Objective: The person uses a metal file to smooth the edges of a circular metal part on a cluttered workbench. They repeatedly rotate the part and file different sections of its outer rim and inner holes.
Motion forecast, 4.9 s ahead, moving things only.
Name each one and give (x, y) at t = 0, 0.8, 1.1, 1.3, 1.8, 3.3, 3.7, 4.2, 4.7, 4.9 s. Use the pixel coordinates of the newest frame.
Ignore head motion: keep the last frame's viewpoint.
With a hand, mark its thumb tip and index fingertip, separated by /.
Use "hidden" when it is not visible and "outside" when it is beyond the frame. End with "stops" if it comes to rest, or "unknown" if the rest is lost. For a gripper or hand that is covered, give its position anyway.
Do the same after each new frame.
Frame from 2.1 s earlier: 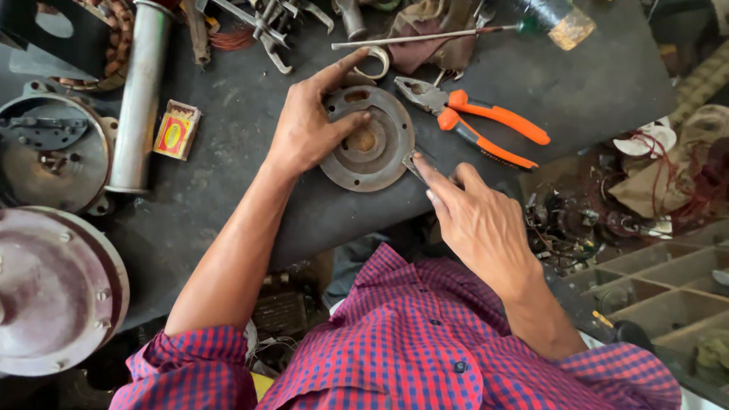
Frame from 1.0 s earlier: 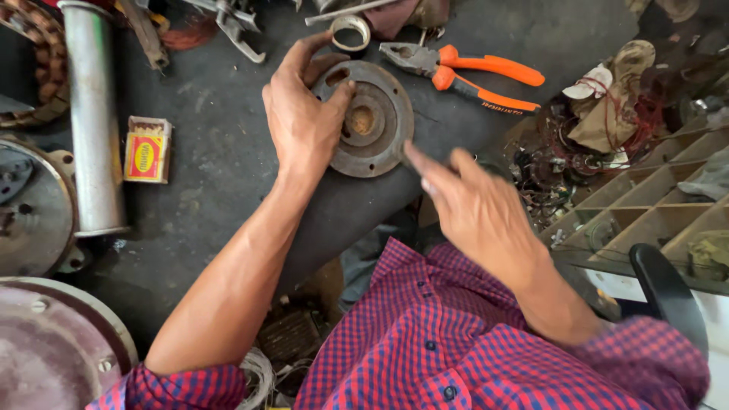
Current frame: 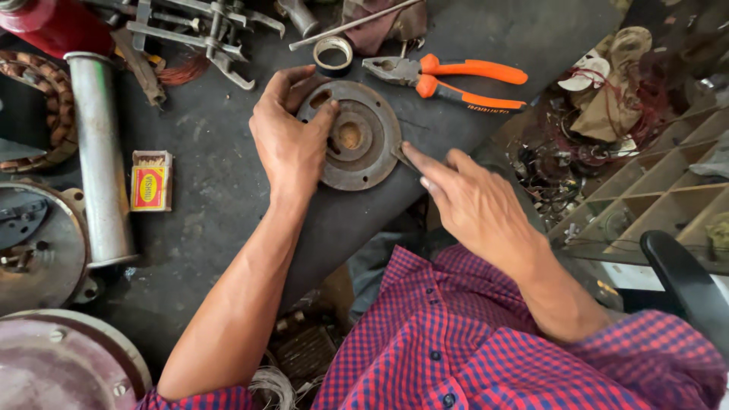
long flat metal file: (403, 158) (402, 134) (401, 132) (403, 136) (393, 116) (387, 107) (383, 110) (355, 90) (364, 104) (349, 94)
left hand: (332, 105)/(311, 72) (333, 105)/(312, 69) (333, 104)/(312, 68) (333, 103)/(312, 67) (334, 105)/(311, 68) (330, 104)/(304, 63) stops
right hand: (425, 179)/(408, 140) (426, 161)/(408, 123) (424, 156)/(408, 118) (427, 157)/(411, 121) (420, 143)/(401, 106) (404, 118)/(384, 87) (397, 117)/(375, 85) (393, 115)/(370, 83) (383, 116)/(361, 86) (380, 115)/(358, 84)

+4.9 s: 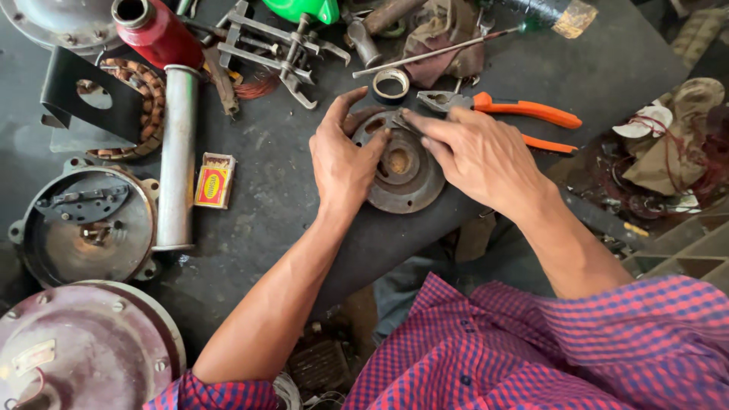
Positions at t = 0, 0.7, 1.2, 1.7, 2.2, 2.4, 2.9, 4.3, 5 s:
round metal plate with holes: (398, 162) (401, 164) (394, 168) (385, 182) (384, 186) stops
long flat metal file: (404, 124) (421, 136) (445, 159) (459, 200) (439, 201) (434, 185) (432, 186) (436, 194) (426, 182)
left hand: (386, 135)/(363, 90) (385, 134)/(362, 90) (390, 134)/(371, 85) (398, 152)/(381, 112) (394, 152)/(378, 106) (394, 154)/(377, 103) (393, 155)/(374, 100) (390, 156)/(368, 96) (391, 157)/(366, 95)
right hand: (431, 148)/(415, 116) (433, 148)/(416, 117) (472, 184)/(457, 149) (475, 224)/(464, 186) (452, 212)/(434, 174) (454, 207)/(439, 171) (452, 208)/(437, 171) (449, 205)/(433, 174) (446, 204)/(431, 173)

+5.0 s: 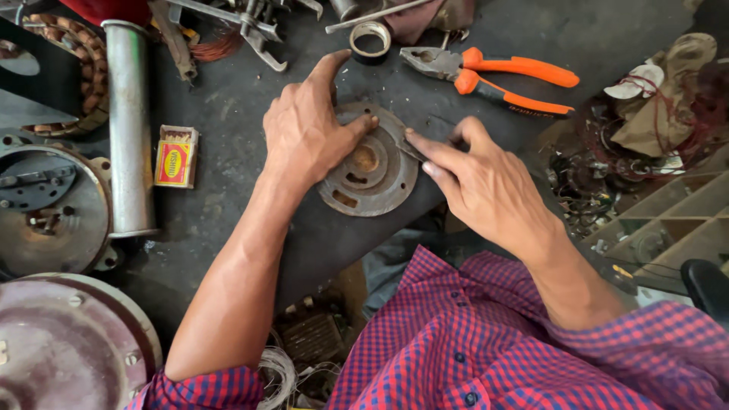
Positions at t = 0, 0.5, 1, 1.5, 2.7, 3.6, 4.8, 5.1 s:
long flat metal file: (410, 149) (418, 160) (416, 153) (407, 140) (405, 143) (414, 147) (374, 119) (378, 122)
left hand: (373, 123)/(343, 51) (373, 123)/(344, 52) (374, 122)/(344, 47) (375, 125)/(344, 51) (371, 123)/(341, 47) (371, 123)/(340, 45) (351, 136)/(327, 15) (349, 129)/(319, 9)
right hand: (432, 173)/(416, 140) (433, 171)/(416, 138) (435, 169)/(419, 135) (431, 165)/(415, 133) (433, 164)/(414, 132) (429, 152)/(406, 122) (409, 141)/(379, 110) (404, 136)/(374, 109)

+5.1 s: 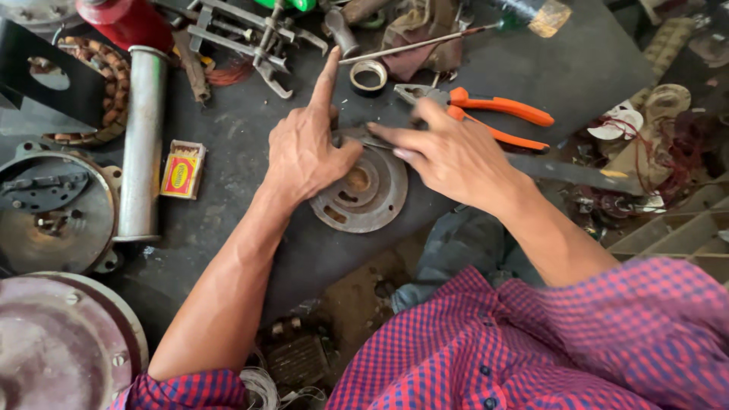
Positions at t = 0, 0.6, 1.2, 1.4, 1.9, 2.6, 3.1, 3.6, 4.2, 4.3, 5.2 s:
long flat metal file: (377, 141) (447, 187) (398, 179) (401, 184) (406, 192) (402, 178) (390, 160) (390, 164) (396, 168) (379, 153) (394, 159)
left hand: (349, 147)/(327, 41) (367, 157)/(344, 77) (364, 145)/(341, 103) (363, 145)/(341, 102) (366, 146)/(340, 102) (364, 146)/(334, 96) (363, 148)/(331, 93) (364, 150)/(330, 89) (364, 150)/(329, 84) (362, 153)/(327, 89) (363, 152)/(328, 82)
right hand: (400, 155)/(374, 129) (456, 209)/(442, 165) (422, 204)/(404, 170) (426, 206)/(405, 173) (418, 203)/(399, 168) (422, 193)/(402, 161) (415, 180)/(394, 152) (416, 180)/(393, 151) (415, 178)/(392, 151) (414, 177)/(392, 152) (415, 169)/(391, 142)

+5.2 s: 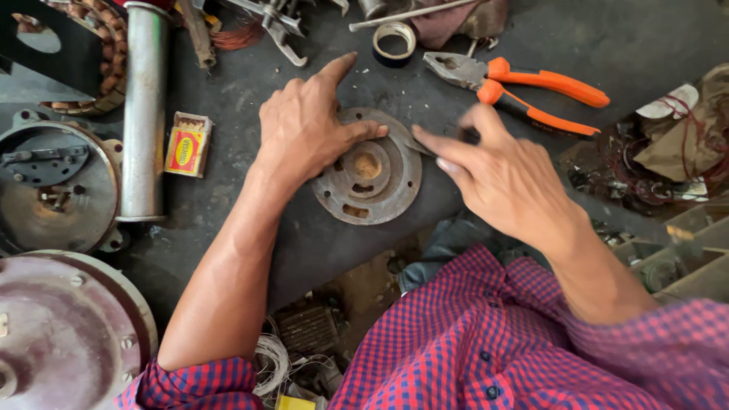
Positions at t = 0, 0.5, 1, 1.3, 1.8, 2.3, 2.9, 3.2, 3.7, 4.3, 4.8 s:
long flat metal file: (416, 145) (393, 128) (390, 130) (384, 125) (379, 126) (388, 133) (358, 117) (359, 123) (395, 127) (429, 198) (420, 185)
left hand: (382, 135)/(348, 54) (379, 141)/(346, 49) (379, 141)/(343, 47) (382, 144)/(346, 46) (378, 145)/(344, 46) (380, 145)/(343, 42) (381, 144)/(342, 38) (381, 147)/(343, 40) (381, 147)/(344, 44) (380, 140)/(357, 80) (382, 137)/(353, 73)
right hand: (439, 157)/(414, 126) (429, 155)/(404, 122) (426, 155)/(397, 122) (423, 154)/(393, 118) (411, 150)/(380, 114) (409, 142)/(378, 110) (396, 138)/(364, 107) (399, 146)/(367, 115) (429, 149)/(399, 117) (450, 218)/(430, 180) (444, 212)/(428, 175)

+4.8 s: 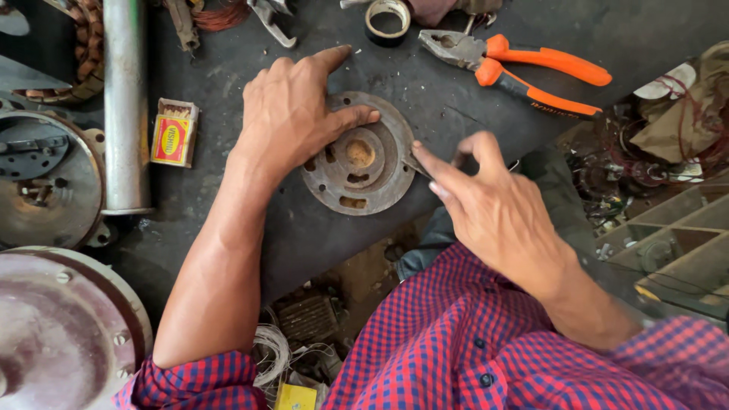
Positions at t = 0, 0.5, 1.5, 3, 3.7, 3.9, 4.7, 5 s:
round metal plate with holes: (359, 153) (361, 155) (359, 152) (358, 154) (353, 157) (345, 151) (333, 146) (334, 152)
long flat metal file: (416, 164) (418, 161) (412, 149) (404, 64) (515, 49) (515, 49) outside hidden
left hand: (374, 115)/(342, 46) (372, 115)/(339, 46) (371, 115)/(335, 47) (375, 121)/(334, 43) (368, 116)/(331, 42) (354, 111)/(315, 35) (331, 108)/(304, 56) (333, 112)/(304, 56)
right hand: (442, 193)/(424, 153) (437, 180)/(418, 141) (432, 164)/(411, 127) (430, 95)/(415, 48) (414, 177)/(400, 135) (421, 180)/(410, 138) (466, 29)/outside (494, 96)/(469, 20)

